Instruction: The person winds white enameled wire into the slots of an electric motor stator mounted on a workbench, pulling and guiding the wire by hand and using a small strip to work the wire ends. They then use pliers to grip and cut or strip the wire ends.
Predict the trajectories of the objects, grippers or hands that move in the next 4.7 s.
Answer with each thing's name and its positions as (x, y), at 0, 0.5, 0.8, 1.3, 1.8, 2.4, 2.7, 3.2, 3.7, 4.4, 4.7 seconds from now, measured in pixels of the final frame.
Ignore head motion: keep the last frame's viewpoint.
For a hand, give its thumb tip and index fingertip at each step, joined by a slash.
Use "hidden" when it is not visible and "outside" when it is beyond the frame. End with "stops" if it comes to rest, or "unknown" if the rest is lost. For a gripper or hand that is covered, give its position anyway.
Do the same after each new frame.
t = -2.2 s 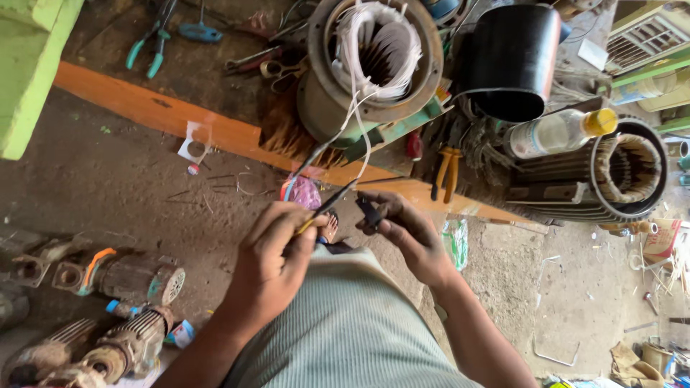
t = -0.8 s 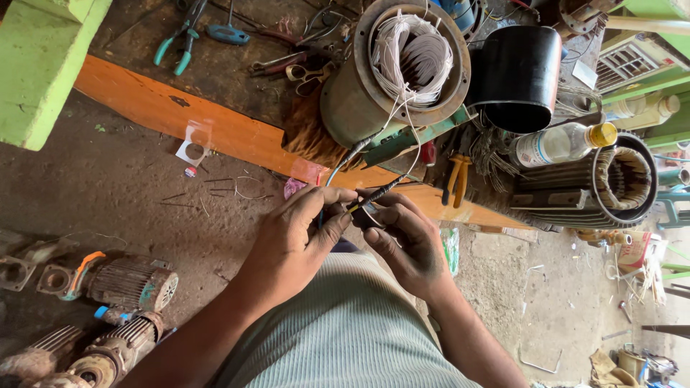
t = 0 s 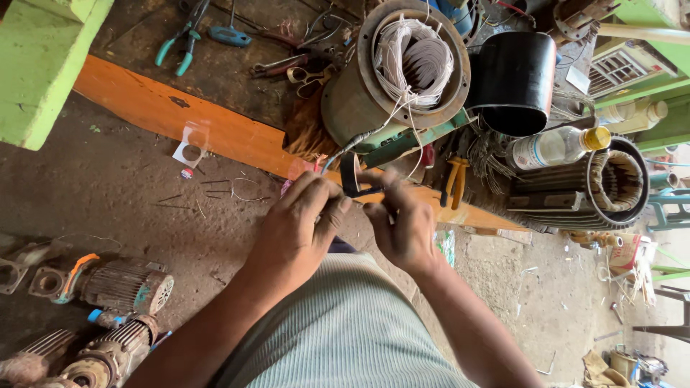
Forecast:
black electrical tape roll: (350, 175) (350, 170) (352, 174) (342, 156) (373, 196) (393, 216) (361, 162) (389, 206) (346, 161) (324, 143) (359, 177)
taped lead wires with coloured ends: (369, 191) (370, 185) (380, 185) (372, 171) (384, 175) (368, 180) (382, 178) (379, 181) (363, 173) (345, 152) (347, 159)
left hand: (345, 202)/(336, 200) (355, 198)/(343, 195) (351, 199)/(344, 193) (346, 176)/(334, 193) (349, 199)/(349, 175) (348, 187)/(337, 182) (369, 191)/(357, 191) (363, 186)/(356, 178) (356, 176)/(350, 176) (329, 167)/(320, 177) (335, 168)/(327, 168)
right hand: (373, 207)/(396, 173) (388, 214)/(401, 196) (368, 204)/(383, 200) (392, 210)/(402, 198) (397, 215)/(412, 209) (384, 199)/(401, 195) (397, 190)/(411, 184) (403, 197)/(418, 193) (374, 186)/(385, 179) (367, 170)/(383, 162) (379, 164)/(397, 159)

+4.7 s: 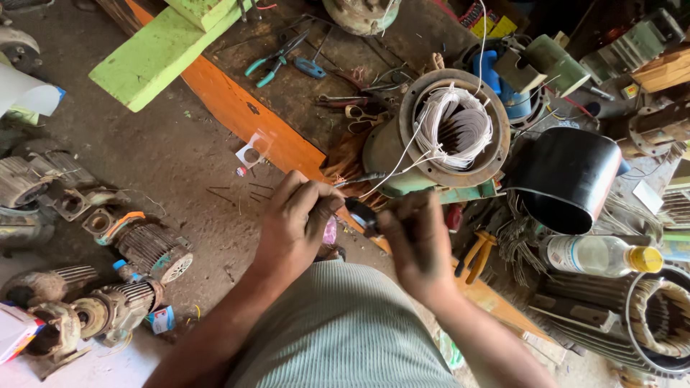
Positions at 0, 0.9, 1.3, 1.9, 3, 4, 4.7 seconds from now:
black electrical tape roll: (362, 216) (350, 173) (357, 195) (359, 194) (416, 223) (347, 240) (364, 232)
taped lead wires with coloured ends: (354, 194) (363, 180) (349, 187) (367, 206) (356, 195) (340, 201) (346, 185)
left hand: (339, 198)/(333, 197) (340, 201)/(335, 195) (342, 196)/(333, 187) (359, 199)/(343, 202) (370, 208)/(355, 198) (314, 227)/(326, 218) (312, 231)/(316, 213)
right hand: (384, 209)/(403, 210) (388, 190)/(397, 183) (361, 208)/(381, 205) (369, 227)/(370, 212) (429, 211)/(409, 194) (332, 262)/(344, 254) (371, 247)/(358, 242)

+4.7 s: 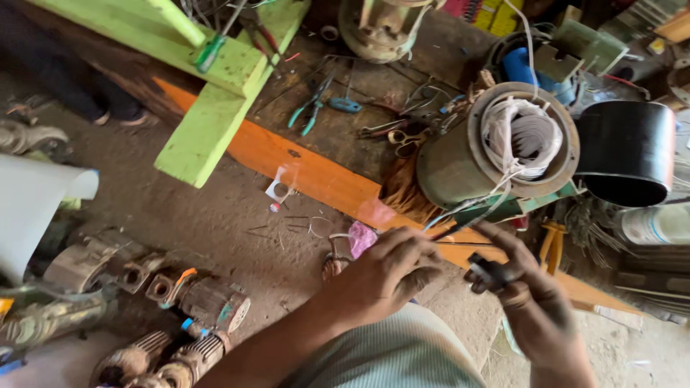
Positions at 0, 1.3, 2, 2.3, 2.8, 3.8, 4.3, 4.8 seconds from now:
black electrical tape roll: (487, 272) (467, 278) (450, 243) (442, 233) (441, 222) (465, 272) (442, 223) (450, 214)
taped lead wires with coloured ends: (455, 228) (489, 251) (467, 254) (469, 247) (467, 244) (457, 241) (459, 243) (465, 233)
left hand: (433, 279)/(433, 261) (440, 271)/(445, 255) (444, 268)/(438, 255) (441, 253)/(433, 245) (444, 237)/(409, 251) (436, 245)/(429, 238) (446, 240)/(449, 235) (452, 239)/(435, 240)
right hand: (505, 286)/(481, 281) (475, 327)/(468, 297) (485, 285)/(493, 255) (453, 260)/(474, 265) (472, 277)/(487, 274) (461, 264)/(478, 267) (453, 263)/(468, 260) (485, 257)/(496, 246)

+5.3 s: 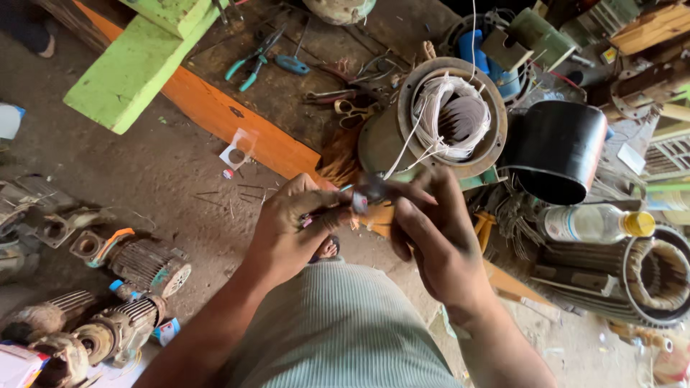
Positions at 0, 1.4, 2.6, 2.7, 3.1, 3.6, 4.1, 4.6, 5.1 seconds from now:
black electrical tape roll: (369, 194) (338, 161) (368, 208) (379, 212) (442, 199) (488, 190) stops
taped lead wires with coloured ends: (350, 191) (355, 180) (377, 203) (380, 202) (372, 205) (388, 204) (400, 234) (388, 239) (382, 233)
left hand: (347, 219)/(347, 209) (339, 196)/(335, 190) (376, 201)/(360, 200) (378, 203)/(365, 199) (368, 199)/(365, 207) (393, 219)/(382, 213) (414, 185)/(421, 183) (424, 146)/(427, 174) (421, 153)/(429, 173)
right hand: (405, 209)/(415, 201) (380, 187)/(387, 174) (371, 221)/(363, 198) (374, 225)/(371, 207) (428, 327)/(400, 320) (468, 201)/(477, 202) (366, 267)/(364, 254) (357, 292)/(370, 283) (349, 285)/(359, 279)

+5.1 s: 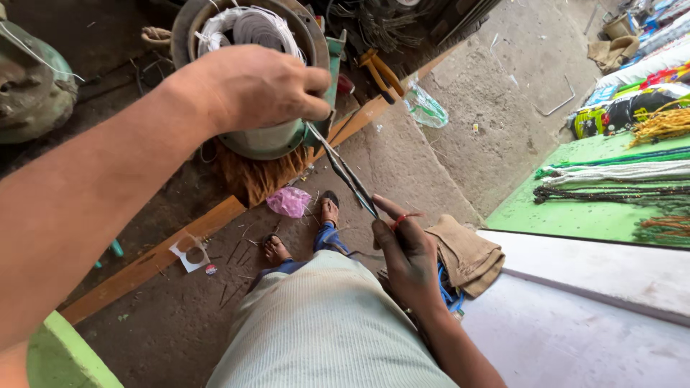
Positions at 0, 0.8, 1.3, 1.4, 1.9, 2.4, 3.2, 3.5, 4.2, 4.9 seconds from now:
taped lead wires with coloured ends: (347, 176) (343, 176) (333, 154) (360, 181) (346, 171) (344, 172) (343, 173) (345, 180) (346, 191) (343, 198)
long white wire end: outside outside outside outside outside (403, 95) (233, 141) (275, 194) (383, 220) (360, 211)
left hand: (284, 97)/(308, 100) (402, 230)/(419, 215) (395, 196)/(390, 193) (345, 107)/(360, 111) outside (324, 9)/(320, 19) (305, 93)/(307, 88) (310, 118)/(316, 109) (354, 173)/(347, 137) (363, 184)/(325, 156)
right hand: (379, 227)/(377, 214) (391, 225)/(388, 217) (391, 222)/(386, 223) (394, 220)/(390, 221) (387, 219)/(383, 219) (385, 218)/(382, 220) (389, 218)/(392, 195) (386, 220)/(377, 198) (374, 219)/(369, 201) (358, 215)/(359, 210)

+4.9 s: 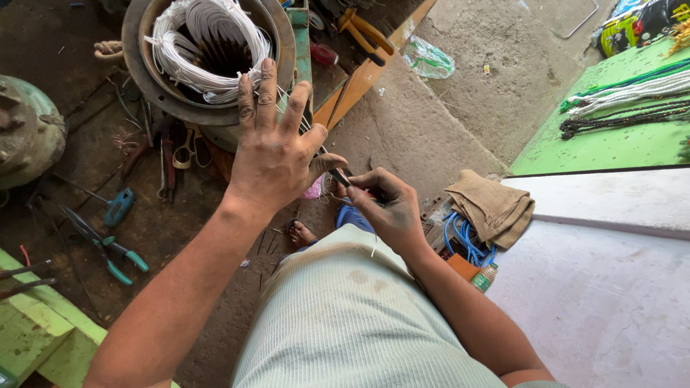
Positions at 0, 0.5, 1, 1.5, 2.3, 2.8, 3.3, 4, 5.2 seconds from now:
taped lead wires with coloured ends: (339, 175) (340, 161) (279, 102) stops
long white wire end: (350, 188) (353, 173) (302, 121) (275, 122) (275, 23) outside (327, 39) (322, 75) (364, 80)
small flat metal blade strip: hidden hidden hidden hidden outside (331, 54) (314, 43) outside (341, 72)
left hand: (347, 160)/(304, 138) (330, 192)/(343, 168) (297, 109)/(294, 90) (281, 118)/(260, 108) (266, 46)/(265, 44) (294, 19)/(293, 22) (309, 64)/(299, 66) (313, 92)/(299, 117) (346, 87)/(329, 98)
right hand: (350, 192)/(352, 186) (361, 183)/(360, 171) (369, 147)/(371, 141) outside/(324, 1) outside (361, 61)/(323, 31) (339, 60)/(310, 52) outside (361, 78)/(319, 81)

